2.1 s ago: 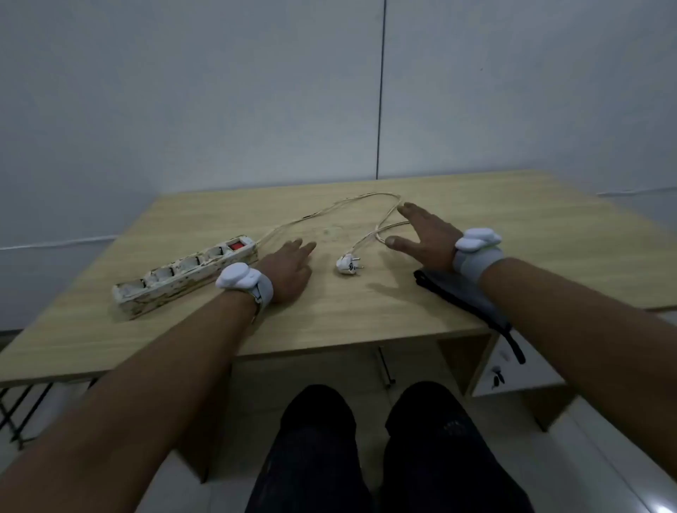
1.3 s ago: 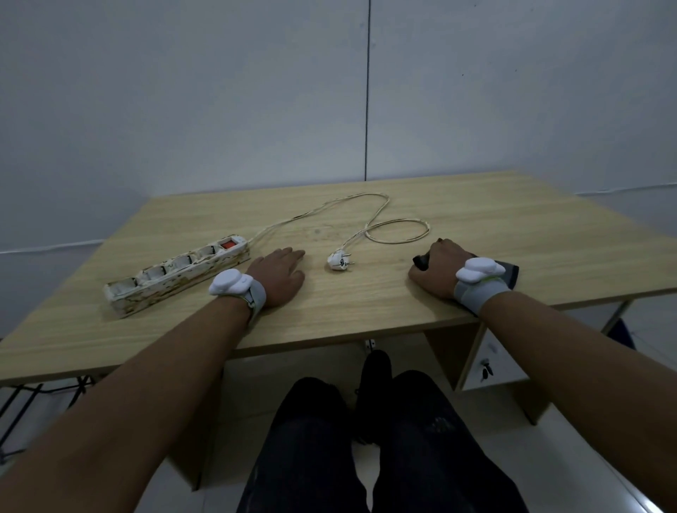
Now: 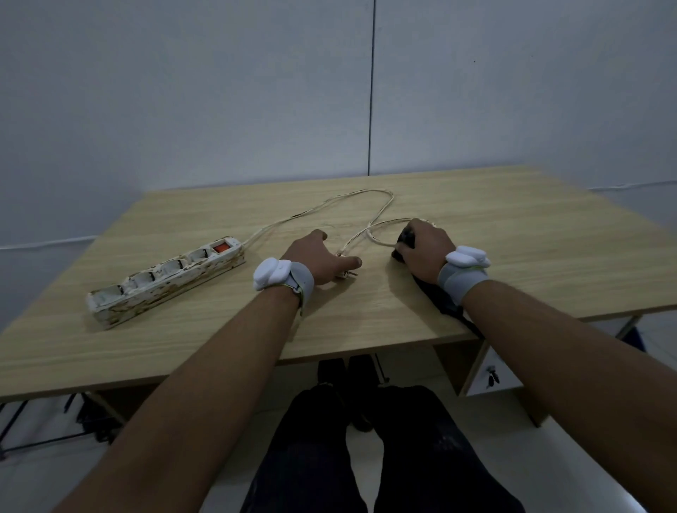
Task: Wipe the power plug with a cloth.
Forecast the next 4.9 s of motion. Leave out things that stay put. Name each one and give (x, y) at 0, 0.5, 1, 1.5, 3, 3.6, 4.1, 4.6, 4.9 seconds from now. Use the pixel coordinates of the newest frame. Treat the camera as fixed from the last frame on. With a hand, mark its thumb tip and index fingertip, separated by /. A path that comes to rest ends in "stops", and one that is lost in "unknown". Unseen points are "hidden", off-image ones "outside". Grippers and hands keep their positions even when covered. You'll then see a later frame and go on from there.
black cloth: (425, 277) (409, 272) (393, 266) (370, 257) (363, 252) stops
white power plug with cord: (343, 267) (335, 256) (326, 244) stops
left hand: (361, 257)/(324, 233) (349, 264)/(325, 225) (340, 256)/(328, 246) (338, 254)/(326, 247) (337, 255)/(326, 252) stops
right hand: (397, 242)/(405, 239) (379, 243)/(389, 231) (366, 234)/(377, 230) (335, 231)/(348, 223) (330, 227)/(345, 219) (332, 227)/(347, 219) (334, 228)/(348, 219) (334, 230)/(341, 221) (334, 225)/(343, 218)

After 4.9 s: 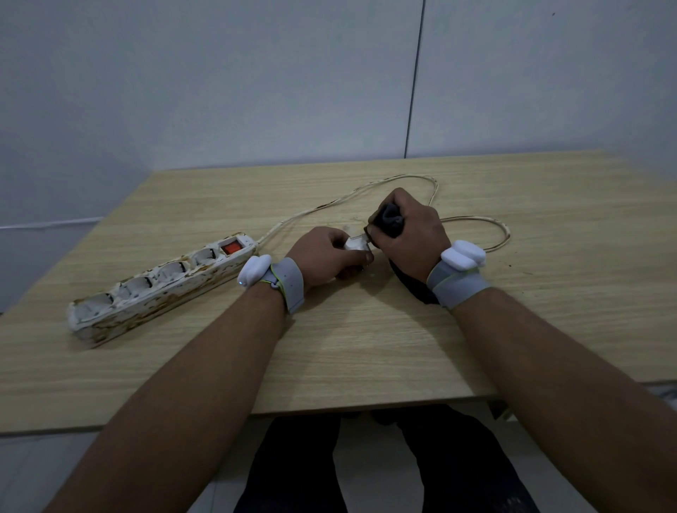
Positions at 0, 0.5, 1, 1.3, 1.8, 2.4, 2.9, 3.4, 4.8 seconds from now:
left hand: (371, 258)/(361, 260) (371, 259)/(361, 261) (367, 257)/(357, 244) stops
right hand: (370, 226)/(382, 217) (372, 233)/(382, 223) (379, 227)/(391, 218) (371, 231)/(388, 218) (373, 226)/(387, 215) (375, 235)/(386, 224) (377, 233)/(390, 223) (369, 233)/(385, 223) (383, 226)/(396, 218)

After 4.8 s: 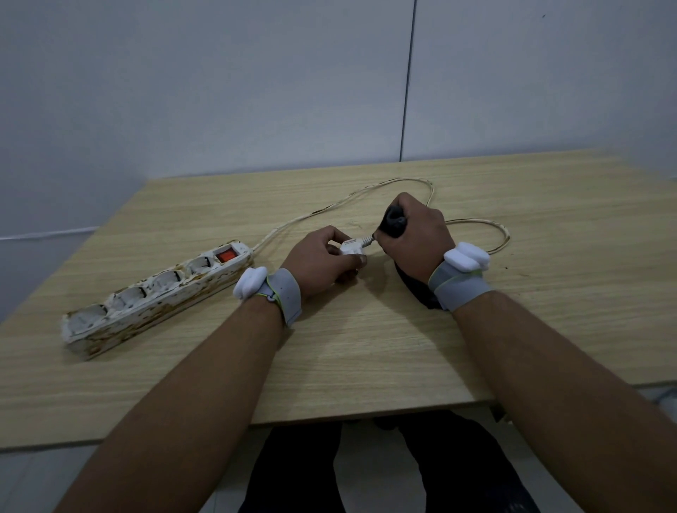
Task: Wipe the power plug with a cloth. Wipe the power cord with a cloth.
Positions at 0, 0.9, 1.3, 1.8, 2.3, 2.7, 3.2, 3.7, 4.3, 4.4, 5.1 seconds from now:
black cloth: (407, 271) (433, 229) (442, 237) (403, 253) (414, 256) (401, 259) (419, 256) (417, 251) (410, 252) (402, 255) (452, 237)
white power plug with cord: (352, 248) (354, 243) (357, 244) (349, 239) (347, 239) (345, 240) (353, 239) (357, 234) (349, 241) stops
left hand: (363, 261)/(353, 248) (371, 240)/(365, 244) (359, 236)/(359, 244) (359, 236)/(356, 244) (357, 236)/(356, 244) (357, 236)/(355, 245) (364, 232)/(364, 239) (363, 230)/(364, 240) (362, 242)/(358, 237) (362, 242)/(357, 237) (358, 236)/(362, 241)
right hand: (377, 230)/(390, 222) (404, 204)/(417, 197) (401, 228)/(410, 214) (369, 222)/(390, 213) (387, 216)/(401, 208) (370, 223)/(387, 213) (390, 217)/(404, 209) (383, 214)/(402, 208) (376, 215)/(396, 207) (368, 220)/(387, 210) (422, 205)/(432, 197)

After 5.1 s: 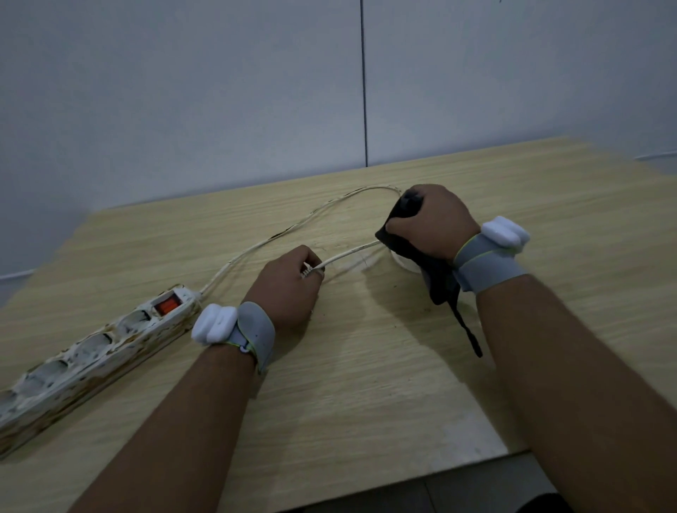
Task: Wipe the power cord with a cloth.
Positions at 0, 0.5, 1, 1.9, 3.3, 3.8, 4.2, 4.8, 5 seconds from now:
black cloth: (421, 258) (377, 273) (399, 276) (384, 285) (454, 241) (422, 252) (406, 268) (415, 267) (432, 259)
white power plug with cord: (310, 271) (314, 259) (316, 257) (311, 264) (339, 252) (363, 245) stops
left hand: (318, 266)/(323, 271) (322, 256)/(326, 265) (321, 250)/(330, 262) (341, 274)/(328, 263) (339, 252)/(328, 256) (362, 244)/(360, 248) stops
right hand: (385, 224)/(396, 214) (337, 236)/(356, 223) (368, 229)/(383, 218) (349, 239)/(360, 230) (415, 208)/(424, 193) (388, 217)/(401, 207) (375, 230)/(387, 220) (386, 223)/(397, 214) (414, 210)/(425, 208)

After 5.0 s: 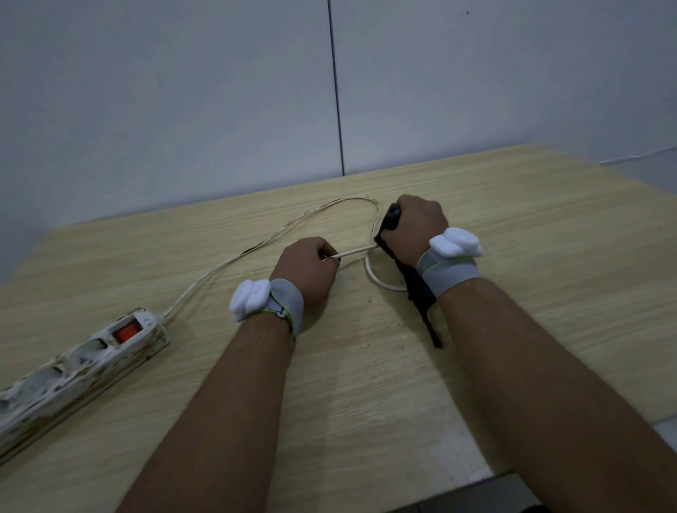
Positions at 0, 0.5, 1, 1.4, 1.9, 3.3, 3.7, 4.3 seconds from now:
black cloth: (407, 271) (440, 234) (467, 243) (437, 263) (428, 268) (464, 257) (453, 263) (462, 263)
white power plug with cord: (332, 257) (336, 259) (340, 261) (250, 319) stops
left hand: (334, 255)/(336, 258) (336, 257)/(338, 259) (344, 260)/(338, 263) (355, 252)/(353, 257) (352, 253)/(353, 258) stops
right hand: (387, 222)/(398, 219) (407, 205)/(423, 201) (435, 211)/(451, 205) (406, 220)/(415, 211) (402, 226)/(412, 218) (440, 209)/(447, 203) (419, 231)/(422, 217) (427, 233)/(434, 215)

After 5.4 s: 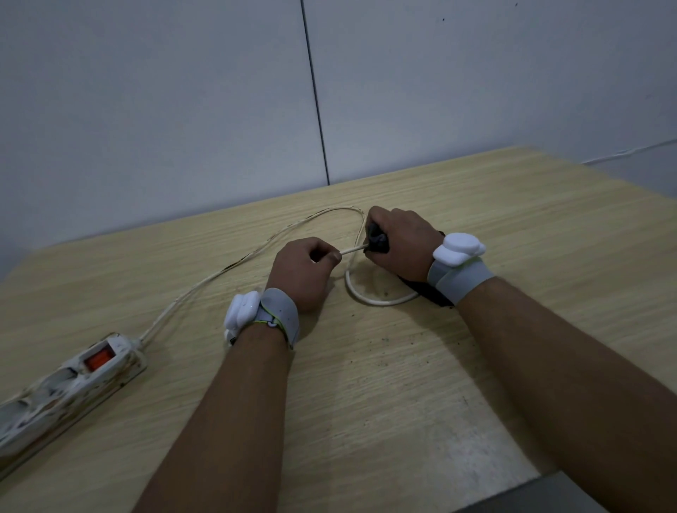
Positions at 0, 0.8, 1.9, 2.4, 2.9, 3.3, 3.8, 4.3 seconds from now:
black cloth: (407, 273) (417, 269) (448, 249) (457, 269) (438, 253) (436, 262) (439, 266) (442, 270)
white power plug with cord: (230, 335) (236, 337) (237, 336) (238, 335) (243, 332) (243, 332) (239, 336) (234, 339)
left hand: (336, 250)/(339, 256) (374, 240)/(370, 245) (371, 228)/(372, 235) (364, 222)/(366, 228) (367, 221)/(368, 225) (360, 212)/(362, 217) (377, 218)/(379, 218) (366, 207)/(369, 211)
right hand: (367, 251)/(374, 235) (381, 243)/(388, 230) (411, 212)/(430, 207) (408, 249)/(422, 232) (399, 217)/(421, 213) (395, 239)/(412, 226) (395, 243)/(412, 225) (400, 249)/(409, 234)

